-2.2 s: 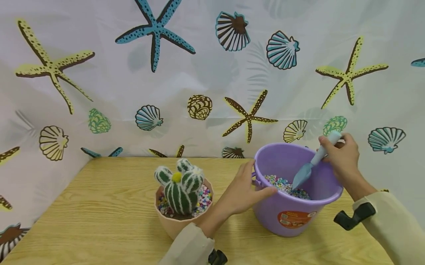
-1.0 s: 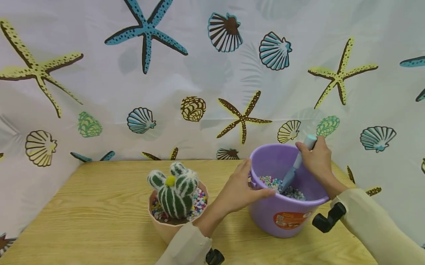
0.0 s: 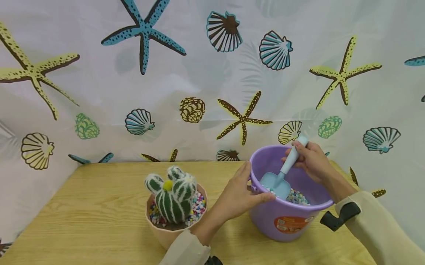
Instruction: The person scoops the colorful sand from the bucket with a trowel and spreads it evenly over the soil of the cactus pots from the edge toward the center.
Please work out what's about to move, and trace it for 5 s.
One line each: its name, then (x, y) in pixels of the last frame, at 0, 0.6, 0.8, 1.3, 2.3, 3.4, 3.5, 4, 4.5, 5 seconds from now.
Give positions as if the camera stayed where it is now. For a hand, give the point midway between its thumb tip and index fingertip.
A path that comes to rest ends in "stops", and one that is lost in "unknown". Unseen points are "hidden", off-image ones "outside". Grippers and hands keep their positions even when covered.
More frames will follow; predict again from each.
light blue plastic trowel: (282, 173) (283, 175) (284, 176) (289, 171) (298, 164) (299, 161) (299, 161) (298, 162) (292, 163) (283, 167)
left hand: (247, 170) (246, 171) (246, 171) (247, 172) (242, 173) (236, 181) (234, 182) (224, 189) (213, 199) (199, 211)
right hand: (272, 143) (274, 147) (274, 147) (283, 145) (297, 141) (304, 143) (305, 143) (304, 145) (301, 147) (293, 150)

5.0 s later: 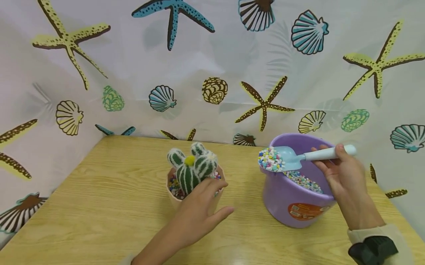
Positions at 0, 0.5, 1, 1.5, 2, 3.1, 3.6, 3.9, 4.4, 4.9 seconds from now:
light blue plastic trowel: (303, 157) (291, 158) (278, 156) (271, 154) (264, 153) (261, 152) (255, 151) (251, 150) (246, 148) (246, 142)
left hand: (219, 189) (204, 194) (179, 185) (177, 177) (179, 176) (181, 171) (181, 170) (181, 170) (179, 170) (185, 169)
right hand: (315, 141) (303, 140) (292, 138) (283, 135) (274, 134) (269, 134) (264, 131) (257, 129) (250, 123) (248, 117)

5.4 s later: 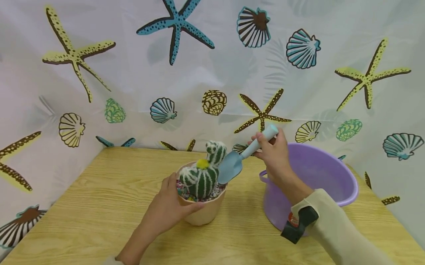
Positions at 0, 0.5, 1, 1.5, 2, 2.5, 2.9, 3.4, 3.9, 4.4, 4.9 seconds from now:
light blue plastic trowel: (242, 156) (251, 154) (269, 151) (285, 149) (300, 148) (315, 149) (323, 152) (325, 157) (325, 164) (322, 169) (320, 170)
left hand: (182, 180) (180, 175) (181, 178) (180, 179) (182, 188) (205, 196) (231, 185) (247, 171) (256, 167) (262, 166) (266, 166)
right hand: (245, 132) (256, 130) (278, 130) (296, 130) (312, 129) (327, 129) (331, 130) (329, 135) (319, 139) (307, 143) (306, 147)

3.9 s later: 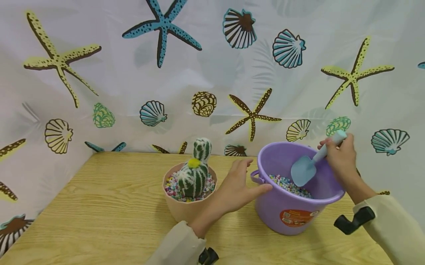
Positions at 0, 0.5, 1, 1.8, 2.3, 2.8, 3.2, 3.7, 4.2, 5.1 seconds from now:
light blue plastic trowel: (313, 161) (310, 166) (309, 167) (298, 169) (293, 169) (300, 163) (303, 161) (304, 158) (307, 155) (300, 152)
left hand: (247, 167) (252, 165) (256, 165) (256, 165) (256, 166) (255, 165) (254, 166) (252, 171) (243, 181) (212, 196)
right hand: (307, 137) (296, 141) (295, 145) (289, 142) (292, 142) (304, 141) (307, 140) (309, 140) stops

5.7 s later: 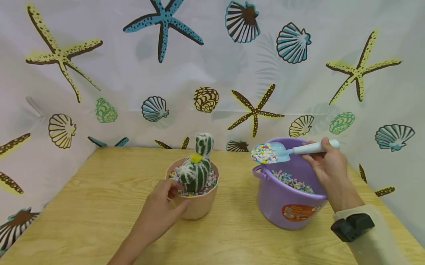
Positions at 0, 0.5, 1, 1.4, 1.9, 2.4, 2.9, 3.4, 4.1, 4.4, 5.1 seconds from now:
light blue plastic trowel: (292, 151) (286, 153) (284, 152) (278, 151) (266, 150) (255, 152) (244, 153) (241, 154) (239, 155) (238, 157) (242, 151)
left hand: (179, 189) (176, 174) stops
right hand: (303, 136) (298, 137) (297, 137) (290, 135) (278, 133) (266, 135) (255, 134) (249, 133) (245, 133) (244, 132) (241, 122)

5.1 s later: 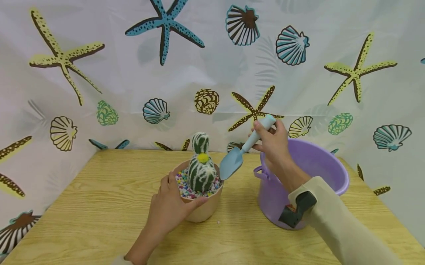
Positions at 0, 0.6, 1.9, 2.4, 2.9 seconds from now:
light blue plastic trowel: (243, 151) (237, 155) (299, 136) (315, 143) (313, 158)
right hand: (242, 122) (236, 127) (304, 111) (319, 117) (310, 133)

